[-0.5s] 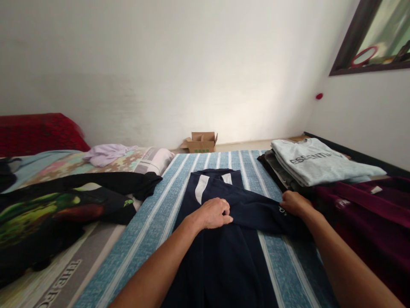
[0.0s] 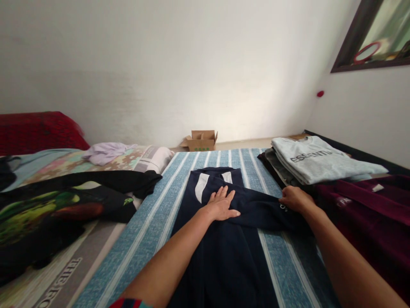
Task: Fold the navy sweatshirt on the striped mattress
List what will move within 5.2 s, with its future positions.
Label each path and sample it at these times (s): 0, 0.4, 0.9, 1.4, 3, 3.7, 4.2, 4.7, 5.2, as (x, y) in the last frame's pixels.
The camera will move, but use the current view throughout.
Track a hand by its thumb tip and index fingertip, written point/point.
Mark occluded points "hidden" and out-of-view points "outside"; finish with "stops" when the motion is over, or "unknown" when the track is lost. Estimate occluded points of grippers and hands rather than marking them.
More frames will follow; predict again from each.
left hand: (240, 215)/(234, 192) (233, 194)/(231, 189) (228, 190)/(230, 189) (229, 191)/(229, 188) (245, 198)/(239, 186) (266, 210)/(256, 193) (286, 227)/(261, 200) unknown
right hand: (284, 201)/(284, 203) (248, 213)/(247, 212) (240, 219)/(236, 220) (233, 220)/(226, 214) (277, 229)/(274, 232) (295, 208)/(290, 210) (296, 205)/(292, 206) (296, 203)/(294, 205) (301, 207)/(299, 206)

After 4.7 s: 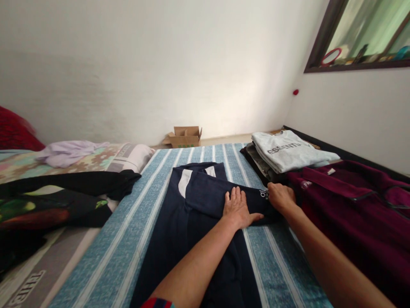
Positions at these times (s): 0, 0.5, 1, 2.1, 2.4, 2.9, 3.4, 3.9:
right hand: (272, 192)/(270, 194) (276, 195)/(274, 194) (280, 199)/(277, 197) (279, 216)/(286, 214) (278, 214)/(282, 214) (275, 208)/(277, 210) (283, 213)/(283, 212) (275, 212)/(292, 202)

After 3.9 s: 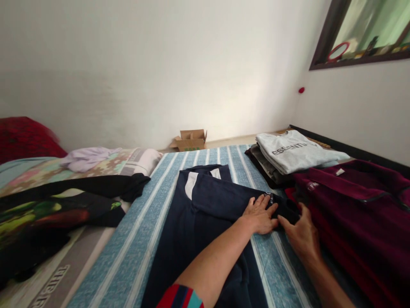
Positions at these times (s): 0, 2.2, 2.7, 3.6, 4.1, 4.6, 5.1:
navy sweatshirt: (208, 231) hidden (213, 237) (203, 243) (204, 232) (205, 223) (204, 225)

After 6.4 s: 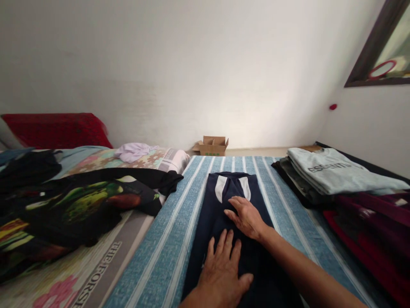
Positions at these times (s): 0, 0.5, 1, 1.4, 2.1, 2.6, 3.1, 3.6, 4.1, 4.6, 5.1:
navy sweatshirt: (234, 235) (247, 281) (249, 292) (246, 289) (246, 292) (245, 288) stops
left hand: (251, 274)/(241, 241) (240, 265)/(238, 246) (222, 273)/(229, 257) (219, 277)/(230, 263) (215, 295)/(217, 286) outside outside outside outside outside/(227, 306) outside
right hand: (227, 209)/(227, 204) (263, 265)/(257, 252) outside outside outside outside outside outside outside outside outside

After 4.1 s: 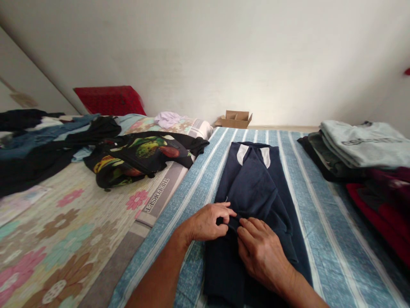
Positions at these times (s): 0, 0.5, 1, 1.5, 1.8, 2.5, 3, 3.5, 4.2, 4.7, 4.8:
left hand: (225, 228)/(226, 233) (228, 230)/(239, 222) (219, 229)/(239, 225) (237, 222)/(238, 227) (236, 226)/(238, 224) (235, 228)/(240, 221) (235, 230)/(239, 223) (231, 234)/(240, 221) (227, 232)/(240, 217) (227, 231)/(241, 215) (230, 227)/(242, 212)
right hand: (243, 240)/(237, 238) (239, 241)/(238, 244) (242, 238)/(241, 245) (241, 239)/(241, 247) (244, 246)/(239, 241) (254, 253)/(243, 242) (256, 250)/(243, 248) (252, 241)/(249, 253) (253, 244)/(245, 248) (254, 247)/(245, 248) (255, 248)/(246, 249)

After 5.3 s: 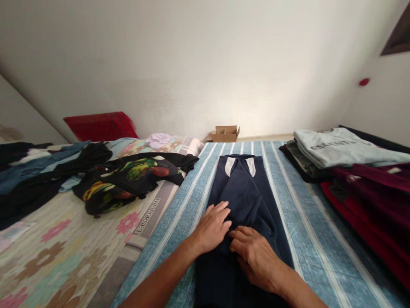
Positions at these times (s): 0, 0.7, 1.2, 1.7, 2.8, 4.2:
navy sweatshirt: (242, 222) (243, 211) (242, 213) (243, 218) (242, 225) (243, 225)
left hand: (230, 223)/(233, 212) (247, 212)/(242, 198) (247, 212)/(243, 197) (249, 210)/(245, 196) (258, 219)/(253, 201) (230, 273)/(238, 258)
right hand: (240, 255)/(234, 259) (231, 261)/(231, 258) (234, 259)/(233, 257) (243, 258)/(238, 258) (246, 285)/(236, 273) (242, 300)/(234, 275)

